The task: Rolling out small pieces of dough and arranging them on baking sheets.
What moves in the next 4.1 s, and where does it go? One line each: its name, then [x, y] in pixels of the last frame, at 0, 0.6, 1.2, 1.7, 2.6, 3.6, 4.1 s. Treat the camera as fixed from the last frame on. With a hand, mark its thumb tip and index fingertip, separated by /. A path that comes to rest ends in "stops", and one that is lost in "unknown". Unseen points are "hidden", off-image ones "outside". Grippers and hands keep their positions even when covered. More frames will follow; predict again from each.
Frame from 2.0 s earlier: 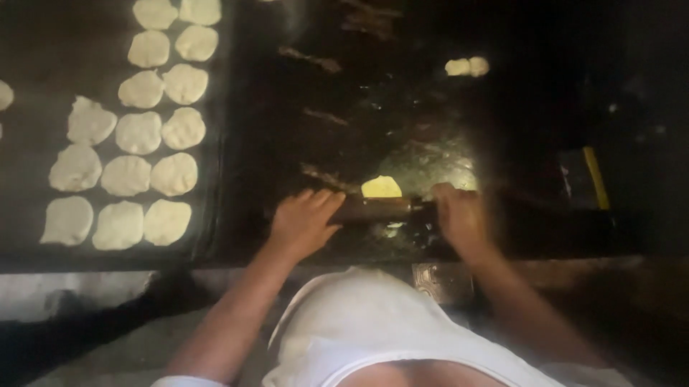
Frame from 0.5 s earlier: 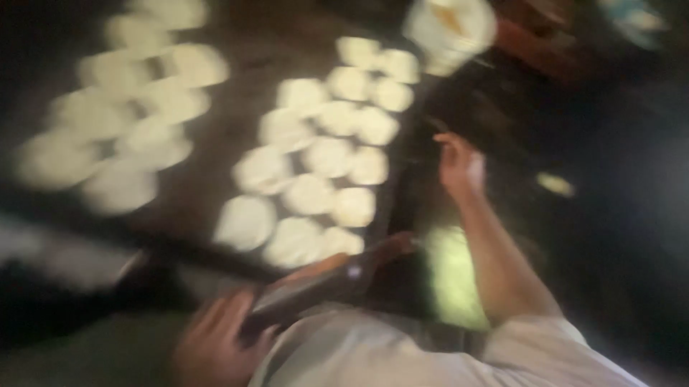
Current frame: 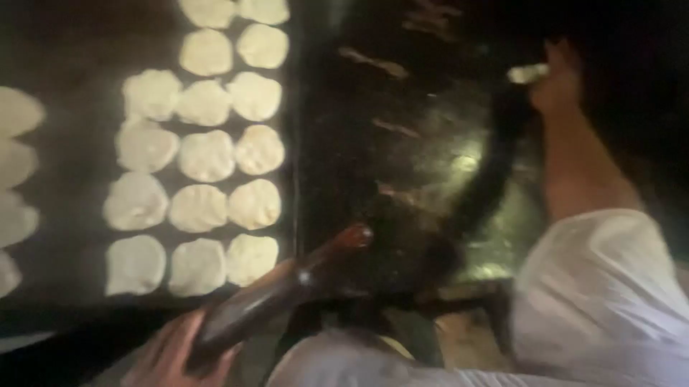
dark wooden rolling pin: [253, 307] [341, 237] [411, 201] [399, 236] [234, 340] [257, 301] [280, 257]
small pale dough piece: [537, 72] [437, 223] [421, 220] [417, 214] [85, 50] [132, 66] [132, 66]
small pale dough piece: [520, 75] [520, 75] [520, 75] [520, 75] [520, 75] [520, 75] [432, 232]
left hand: [223, 344]/[198, 314] [323, 267]/[304, 230] [386, 205]/[375, 177] [374, 251]/[383, 216] [222, 379]/[184, 347] [231, 340]/[211, 300] [270, 296]/[242, 261]
right hand: [560, 55]/[551, 48] [424, 243]/[430, 207] [467, 187]/[463, 177] [452, 209]/[447, 197] [146, 69]/[135, 58] [487, 96]/[516, 81] [413, 232]/[415, 208]

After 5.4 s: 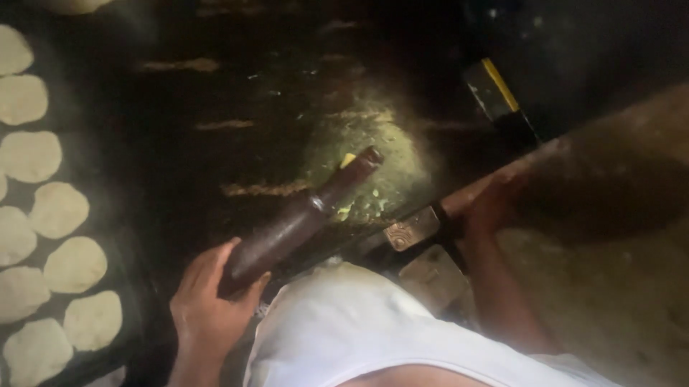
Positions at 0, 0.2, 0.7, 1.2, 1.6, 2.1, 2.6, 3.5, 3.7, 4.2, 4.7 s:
dark wooden rolling pin: [274, 240] [299, 234] [296, 211] [271, 202] [345, 163] [314, 242] [193, 322] [125, 354] [155, 337] [230, 286] [252, 251]
yellow-handled dough scraper: [492, 89] [492, 89] [492, 89] [492, 89] [492, 89] [492, 89] [492, 89] hidden hidden [487, 98] [472, 85]
small pale dough piece: [348, 161] [348, 161] [358, 169] [346, 204] [352, 193] [345, 197] [303, 195] outside stops
left hand: [264, 272]/[236, 239] [281, 267]/[255, 231] [285, 247]/[253, 215] [274, 225]/[249, 194] [304, 166]/[291, 147] [297, 266]/[305, 224] [190, 356]/[137, 331] outside [155, 358]/[99, 346] [229, 320]/[202, 279] [255, 285]/[231, 249]
right hand: [493, 175]/[484, 174] [468, 190]/[464, 193] [364, 182]/[360, 154] [354, 247]/[345, 208] [405, 133]/[409, 126] [364, 182]/[361, 165] [330, 169]/[322, 171] [76, 55]/[53, 56] [261, 121]/[250, 119] [516, 91]/[512, 91] [489, 102]/[491, 98]

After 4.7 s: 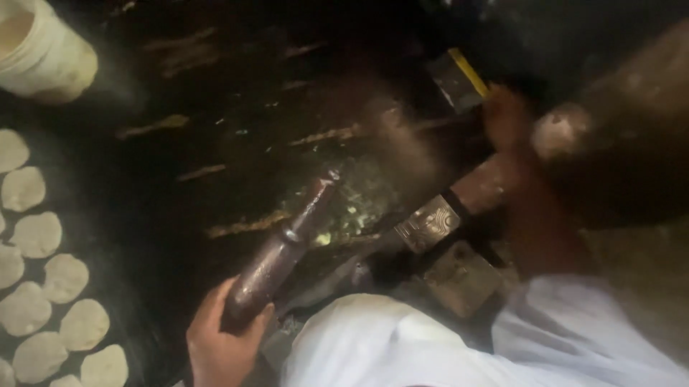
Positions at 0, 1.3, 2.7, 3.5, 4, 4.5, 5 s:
dark wooden rolling pin: [262, 277] [247, 291] [114, 364] outside outside [148, 340] [102, 386]
yellow-handled dough scraper: [460, 80] [332, 266] [380, 104] [232, 194] [454, 63] [254, 291] [338, 216]
left hand: [268, 309]/[242, 278] [248, 326]/[205, 299] [153, 386]/outside outside outside [182, 369]/[129, 373] outside
right hand: [485, 89]/[488, 84] [351, 242]/[345, 237] [383, 129]/[376, 122] [238, 208]/[248, 194] [405, 86]/[407, 80] [299, 278]/[284, 262] unknown

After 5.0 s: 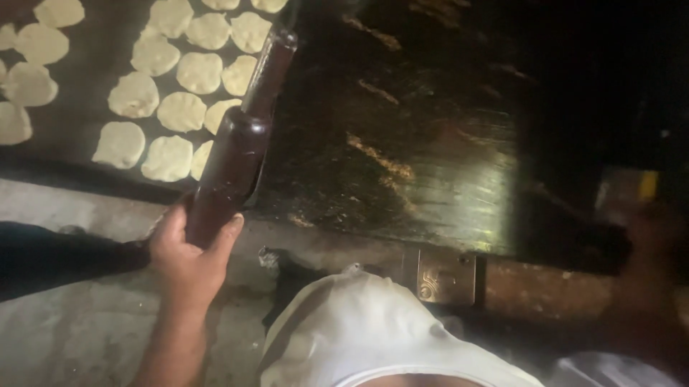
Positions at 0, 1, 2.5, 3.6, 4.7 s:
dark wooden rolling pin: [229, 174] [324, 164] [239, 211] [242, 204] [315, 169]
yellow-handled dough scraper: [431, 202] [637, 188] stops
left hand: [238, 216]/[214, 196] [317, 199]/[291, 164] [247, 260]/[227, 248] [248, 235]/[234, 203] [313, 205]/[292, 171]

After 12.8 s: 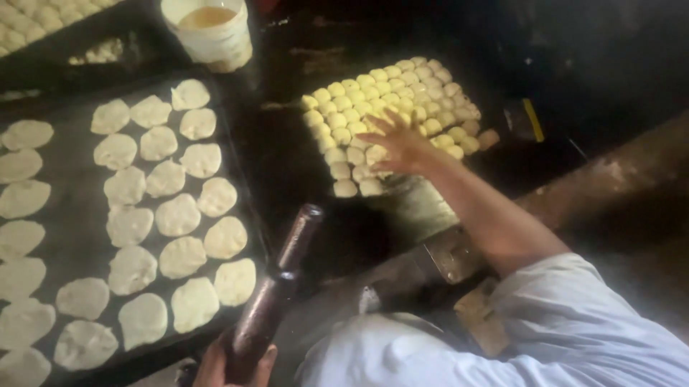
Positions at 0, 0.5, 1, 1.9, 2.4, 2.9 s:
dark wooden rolling pin: [258, 320] [303, 295] [329, 272] [292, 257] [278, 249] [274, 264]
clump of yellowish dough balls: hidden [449, 130] [416, 182] hidden hidden hidden
left hand: [267, 351]/[237, 327] [311, 329]/[277, 310] [334, 308]/[302, 286] [311, 285]/[297, 286] [296, 277]/[289, 276] [290, 290]/[286, 290]
right hand: [373, 168]/[360, 140] [426, 145]/[419, 142] [402, 194]/[402, 172] [321, 155]/[314, 122] [388, 86]/[391, 58] [455, 89]/[452, 80]

